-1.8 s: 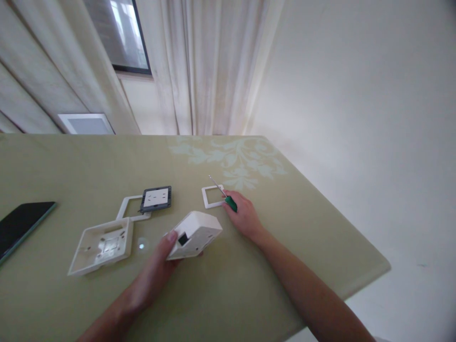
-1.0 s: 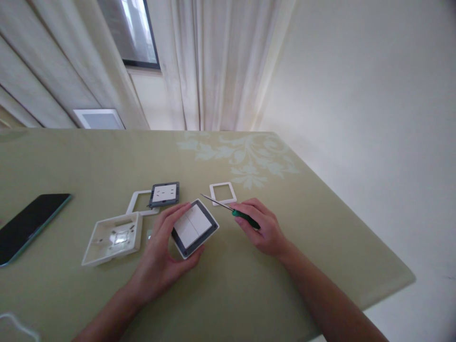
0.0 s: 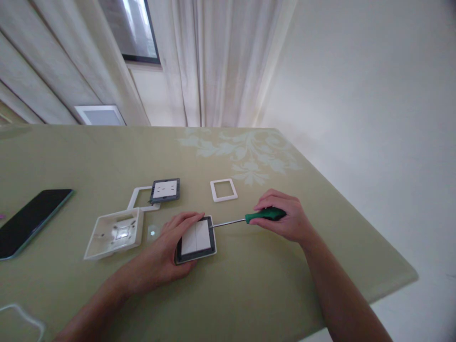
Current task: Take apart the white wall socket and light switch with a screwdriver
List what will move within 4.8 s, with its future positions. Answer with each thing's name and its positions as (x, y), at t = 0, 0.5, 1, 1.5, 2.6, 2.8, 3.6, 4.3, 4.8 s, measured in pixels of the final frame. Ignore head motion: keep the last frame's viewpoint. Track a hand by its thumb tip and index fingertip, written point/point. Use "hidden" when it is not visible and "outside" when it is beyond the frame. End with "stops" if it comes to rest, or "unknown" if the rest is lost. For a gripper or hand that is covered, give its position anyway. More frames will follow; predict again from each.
green-handled screwdriver: (249, 219) (245, 231) (239, 263) (262, 253) (269, 265) (268, 264) (266, 266) (269, 241) (266, 257)
white switch back box: (196, 242) (197, 244) (210, 260) (210, 259) (212, 261) (212, 260) (209, 262) (211, 269) (211, 270)
dark gray switch mechanism: (196, 239) (199, 241) (212, 257) (211, 255) (214, 257) (214, 257) (211, 259) (212, 265) (212, 267)
white switch rocker: (202, 236) (203, 237) (219, 253) (219, 252) (220, 254) (221, 253) (219, 252) (211, 212) (214, 216)
white switch rocker: (190, 239) (191, 248) (207, 267) (207, 267) (208, 268) (209, 269) (207, 264) stops
left hand: (188, 256)/(204, 216) (210, 249)/(209, 219) (222, 267)/(225, 238) (225, 268)/(224, 239) (227, 273)/(225, 245) (229, 275)/(226, 247) (230, 277)/(224, 246) (219, 224)/(213, 208) (216, 247)/(219, 231)
right hand: (250, 222)/(254, 212) (248, 234)/(250, 232) (250, 264)/(259, 273) (267, 263)/(264, 250) (273, 274)/(267, 260) (274, 274)/(270, 263) (268, 277)/(263, 263) (270, 250)/(269, 244) (268, 266)/(265, 254)

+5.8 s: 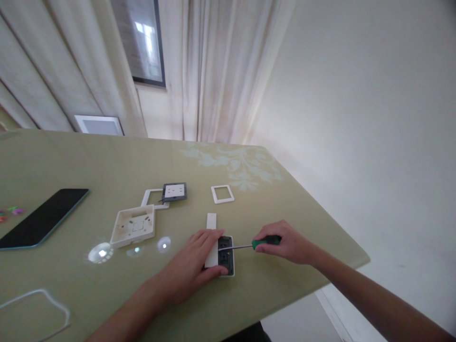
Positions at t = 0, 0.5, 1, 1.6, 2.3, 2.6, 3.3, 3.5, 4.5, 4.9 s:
green-handled screwdriver: (255, 245) (243, 186) (246, 191) (244, 192) (249, 191) (222, 199) (220, 198) (217, 203) (218, 211) (219, 206)
white switch back box: (217, 259) (216, 258) (216, 258) (216, 258) (205, 247) (199, 238) stops
dark gray switch mechanism: (218, 256) (216, 255) (216, 255) (216, 255) (204, 245) (197, 237) stops
white switch rocker: (212, 255) (212, 228) (210, 218) (211, 216) stops
left hand: (226, 266)/(227, 235) (225, 241)/(224, 216) (222, 227)/(226, 214) (216, 223)/(221, 218) (207, 260)/(215, 229) (200, 249)/(205, 220) stops
right hand: (255, 250)/(253, 245) (245, 186)/(242, 193) (248, 189)/(243, 195) (246, 190)/(243, 195) (255, 166)/(256, 166) (220, 184)/(223, 185) (215, 198)/(215, 197) (213, 202)/(219, 200) (221, 202)/(220, 205) (220, 201)/(221, 201)

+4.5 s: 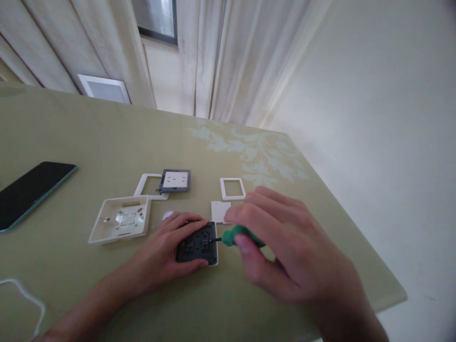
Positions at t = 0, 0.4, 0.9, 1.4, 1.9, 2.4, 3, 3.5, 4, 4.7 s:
green-handled screwdriver: (229, 238) (230, 229) (229, 236) (227, 235) (231, 229) (228, 224) (239, 226) (225, 217) (231, 216) (252, 217)
white switch back box: (197, 245) (198, 245) (197, 246) (198, 246) (196, 247) (203, 257) (201, 256) (201, 258) (201, 257) (197, 247)
dark gray switch mechanism: (197, 243) (197, 243) (196, 244) (197, 244) (196, 244) (203, 254) (201, 250) (201, 253) (201, 251) (197, 244)
left hand: (202, 258)/(210, 222) (203, 258)/(210, 221) (202, 258)/(211, 222) (203, 259)/(211, 222) (200, 258)/(210, 222) (216, 232)/(213, 239) (216, 235)/(216, 225) (211, 231)/(210, 227) (215, 229)/(212, 224) (192, 254)/(201, 219)
right hand: (235, 226)/(232, 225) (234, 222)/(235, 219) (230, 224)/(235, 226) (233, 231)/(232, 224) (237, 216)/(230, 211) (222, 233)/(202, 214) (214, 224)/(205, 197) (208, 221)/(203, 189) (209, 217)/(204, 184) (233, 205)/(236, 172)

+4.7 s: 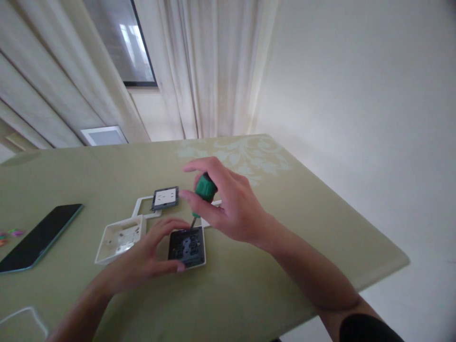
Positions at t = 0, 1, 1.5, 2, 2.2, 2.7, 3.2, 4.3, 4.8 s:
green-handled screwdriver: (199, 204) (180, 215) (172, 235) (178, 227) (178, 222) (181, 222) stops
white switch back box: (187, 250) (198, 251) stops
dark gray switch mechanism: (187, 247) (198, 249) (196, 249) (195, 249) (199, 247) stops
left hand: (184, 257)/(189, 225) (196, 265)/(200, 232) unknown
right hand: (182, 197)/(180, 175) (167, 219)/(158, 200) (162, 239)/(144, 232) (165, 230)/(162, 224) (174, 211)/(174, 206) (169, 221)/(169, 219) (170, 222)/(170, 221) (171, 225)/(170, 223) (170, 231)/(172, 231)

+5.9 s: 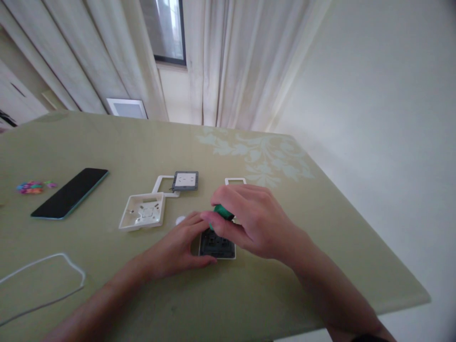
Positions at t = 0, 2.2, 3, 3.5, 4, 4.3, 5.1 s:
green-handled screwdriver: (217, 219) (217, 214) (219, 213) (214, 214) (221, 205) (218, 205) (215, 208)
left hand: (213, 257)/(222, 228) (211, 255)/(220, 229) (213, 257)/(221, 228) (206, 236)/(213, 224) (207, 230)/(205, 235) (208, 229)/(206, 229) (212, 229)/(207, 225)
right hand: (205, 215)/(217, 213) (219, 209)/(212, 201) (218, 206)/(211, 200) (215, 215)/(182, 199) (208, 207)/(186, 183) (205, 209)/(188, 180) (201, 214)/(183, 184)

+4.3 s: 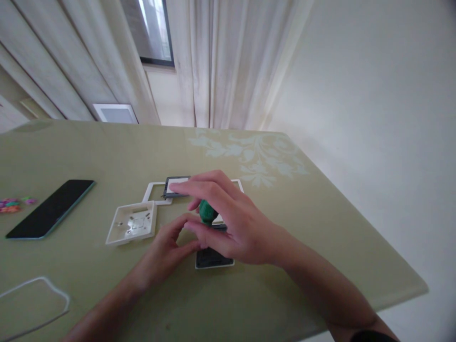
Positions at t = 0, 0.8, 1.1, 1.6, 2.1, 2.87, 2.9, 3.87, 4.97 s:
green-handled screwdriver: (207, 216) (203, 219) (208, 219) (207, 220) (227, 218) (263, 229) (262, 230) hidden (262, 270)
white switch back box: (214, 251) (214, 250) (214, 251) (214, 250) (214, 255) (211, 261) stops
dark gray switch mechanism: (214, 250) (213, 250) (214, 250) (214, 250) (213, 251) (179, 219) (177, 219) (175, 221) hidden
left hand: (202, 237)/(201, 237) (206, 237)/(201, 233) (203, 236)/(206, 238) (206, 237)/(209, 233) (212, 275)/(217, 234) (167, 206)/(194, 199) (165, 204)/(192, 198) (163, 210)/(177, 197) unknown
right hand: (193, 221)/(172, 191) (189, 227)/(166, 196) (191, 224)/(166, 194) (187, 227)/(170, 193) (230, 200)/(251, 150) (249, 197)/(250, 195) (248, 198)/(249, 196) unknown

